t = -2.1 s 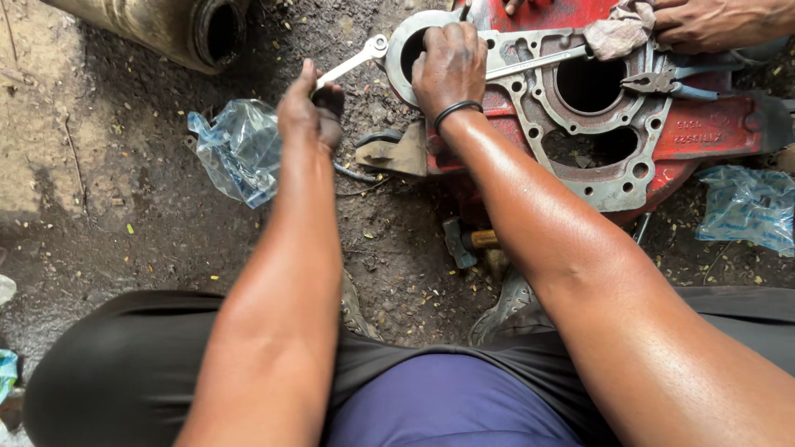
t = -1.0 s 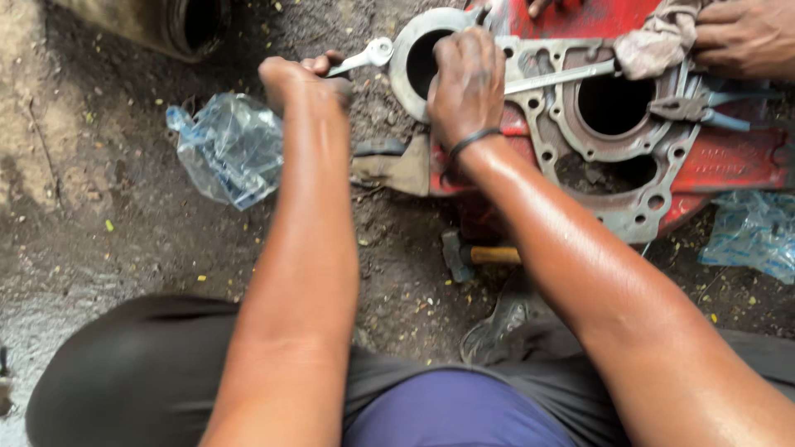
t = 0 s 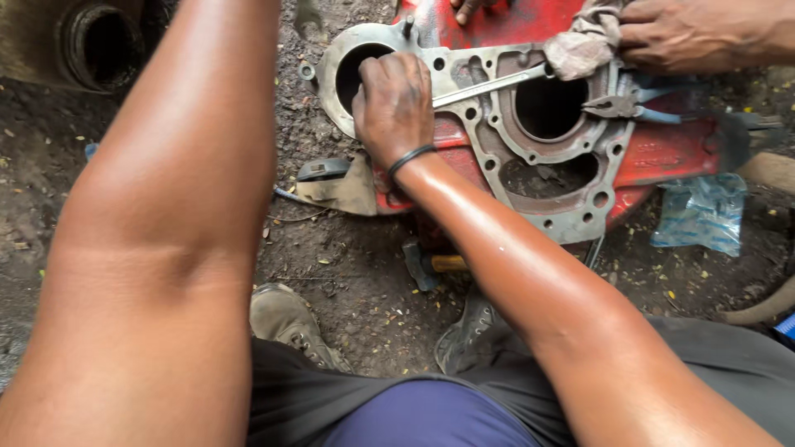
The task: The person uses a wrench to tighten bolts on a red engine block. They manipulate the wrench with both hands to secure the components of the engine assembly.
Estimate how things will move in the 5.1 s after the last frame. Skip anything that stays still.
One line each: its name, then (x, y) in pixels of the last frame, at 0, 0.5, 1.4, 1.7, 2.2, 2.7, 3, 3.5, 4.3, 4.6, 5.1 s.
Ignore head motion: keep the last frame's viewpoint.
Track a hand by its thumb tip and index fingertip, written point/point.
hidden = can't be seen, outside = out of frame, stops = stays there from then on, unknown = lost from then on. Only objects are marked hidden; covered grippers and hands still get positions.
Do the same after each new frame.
short silver open-end wrench: (306, 10) (256, 75) (253, 88) (262, 115) (266, 115) (265, 88) (268, 49) (259, 65) (243, 92) (249, 109) (270, 125)
left hand: outside (123, 59)/(180, 55) (175, 108)/(191, 90) (193, 156)/(229, 130) (237, 152)/(246, 135) (206, 110)/(220, 100) outside outside (171, 115)/(192, 98) (184, 133)/(200, 118) (231, 159)/(247, 140)
right hand: (363, 86)/(368, 78) (363, 87)/(369, 85) (355, 86)/(362, 87) (355, 88)/(361, 86) (359, 85)/(365, 83) (359, 87)/(361, 79) (350, 89)/(358, 79) (345, 92)/(355, 81) stops

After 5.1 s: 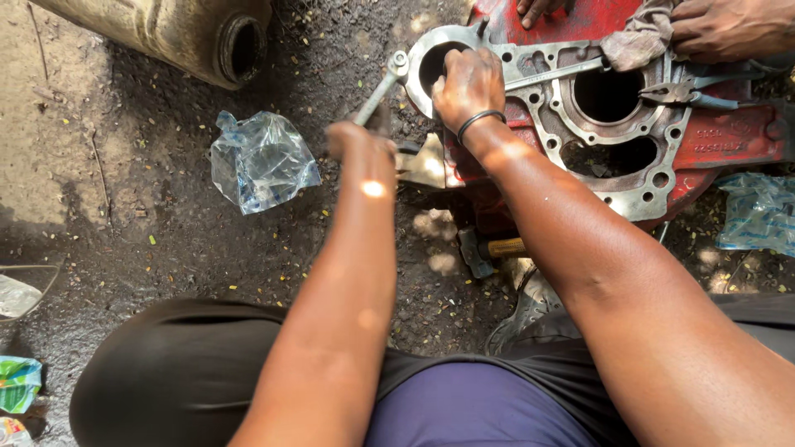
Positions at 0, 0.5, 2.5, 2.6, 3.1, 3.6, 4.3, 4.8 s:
short silver open-end wrench: (373, 101) (373, 103) (433, 39) (433, 42) (439, 27) (423, 52) (431, 57) (418, 85)
left hand: (337, 129)/(353, 112) (325, 134)/(360, 118) outside outside (506, 18)/outside (512, 62)/(486, 44) (376, 80)/(369, 70) (370, 113)/(371, 114)
right hand: (441, 77)/(451, 73) (443, 77)/(451, 73) (439, 86)/(450, 78) (439, 89)/(451, 81) (438, 92)/(447, 86) (448, 103)/(455, 99) (458, 41)/(473, 47) (435, 95)/(456, 108)

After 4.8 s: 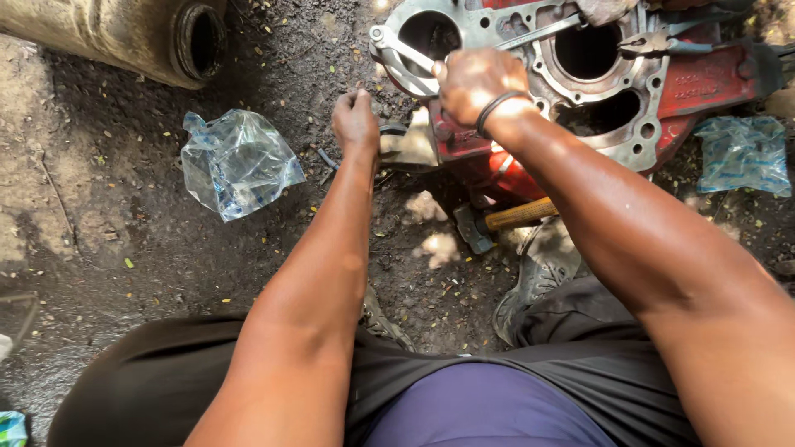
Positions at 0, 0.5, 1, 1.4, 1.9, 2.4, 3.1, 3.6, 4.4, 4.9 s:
short silver open-end wrench: (416, 57) (370, 80) (357, 90) (447, 24) (434, 29) (426, 33) (420, 44) (424, 45) (395, 14) (382, 25)
left hand: (364, 98)/(364, 100) (346, 75)/(384, 85) (341, 41)/(360, 64) (381, 49)/(370, 59) (371, 40)/(371, 60) (383, 61)/(378, 65) (381, 49)/(383, 65) (371, 44)/(379, 51) (385, 61)/(367, 55) (413, 78)/(343, 44)
right hand: (436, 66)/(458, 79) (342, 108)/(346, 132) (351, 129)/(351, 139) (479, 20)/(477, 38) (462, 21)/(463, 38) (448, 18)/(451, 40) (432, 54)/(464, 68) (433, 61)/(458, 61) (410, 15)/(422, 5) unknown

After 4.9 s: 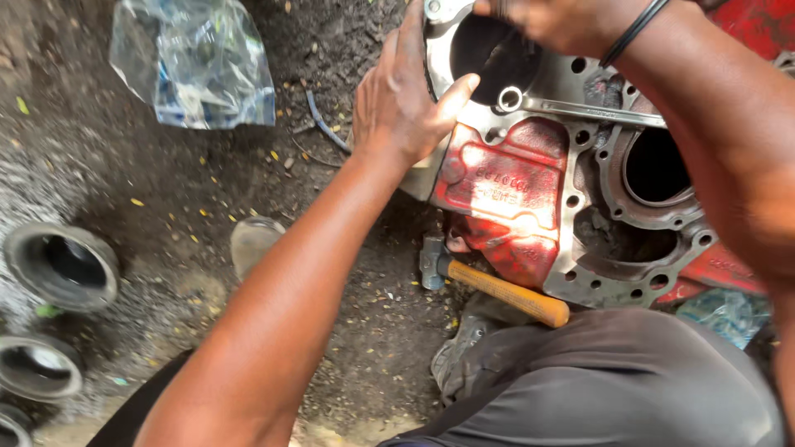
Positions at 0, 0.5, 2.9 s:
left hand: (468, 82)/outside (472, 111)/outside (468, 109)/(398, 15)

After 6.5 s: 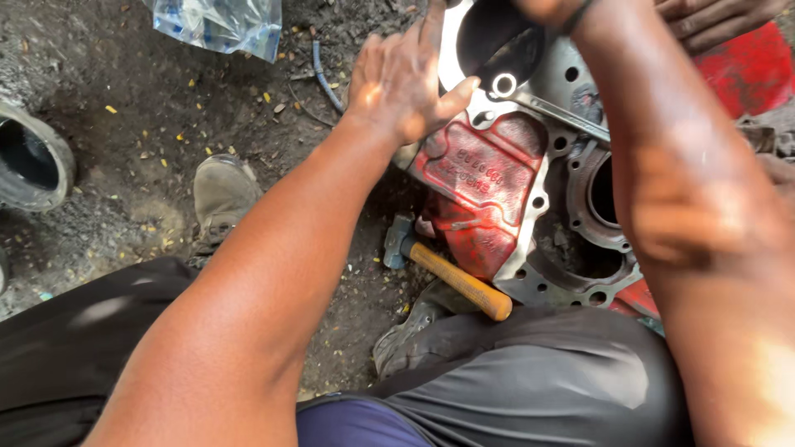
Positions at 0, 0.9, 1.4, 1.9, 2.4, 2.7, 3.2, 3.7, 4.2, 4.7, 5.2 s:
short silver open-end wrench: hidden hidden hidden hidden outside (505, 6) (496, 22) (501, 41) (441, 17) (447, 5) outside
left hand: (474, 87)/outside (463, 36)/outside (462, 53)/outside (466, 55)/outside (444, 68)/(424, 6) (446, 72)/(429, 13) (444, 70)/(430, 12) (493, 49)/(489, 55) (436, 39)/(444, 54) (452, 9)/(441, 32) (436, 31)/(430, 15)
right hand: (493, 19)/(494, 18) (525, 40)/(538, 27) (510, 22)/(525, 12) unknown

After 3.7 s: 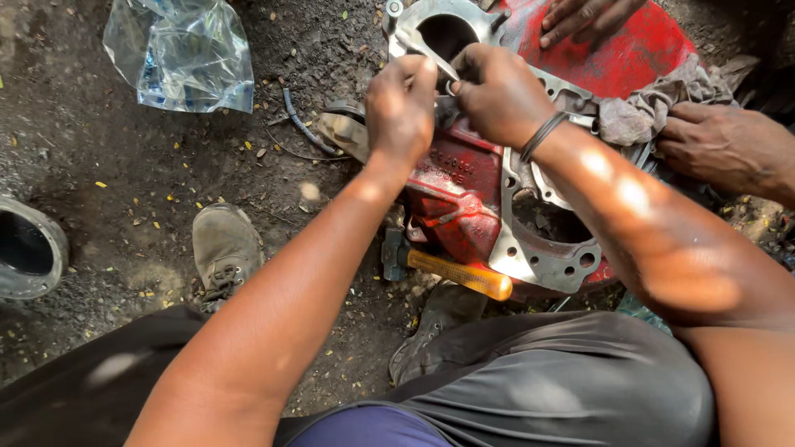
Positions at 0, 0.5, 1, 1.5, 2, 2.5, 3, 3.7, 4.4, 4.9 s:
short silver open-end wrench: (434, 58) (381, 50) (384, 39) (384, 31) (362, 37) (337, 43) (383, 54) (377, 41) (351, 26) (345, 52)
left hand: (429, 66)/(429, 73) (381, 69)/(391, 81) (389, 41)/(384, 62) (378, 62)/(370, 50) (347, 48)/(352, 32) (341, 49)/(328, 51) (388, 61)/(379, 63) (378, 62)/(372, 56) (348, 29)/(342, 24) (349, 65)/(332, 55)
right hand: (450, 87)/(452, 78) (419, 99)/(426, 86) (422, 104)/(423, 96) (421, 103)/(430, 97) (427, 112)/(432, 90) (431, 107)/(436, 90) (423, 115)/(427, 93) (427, 117)/(435, 98) stops

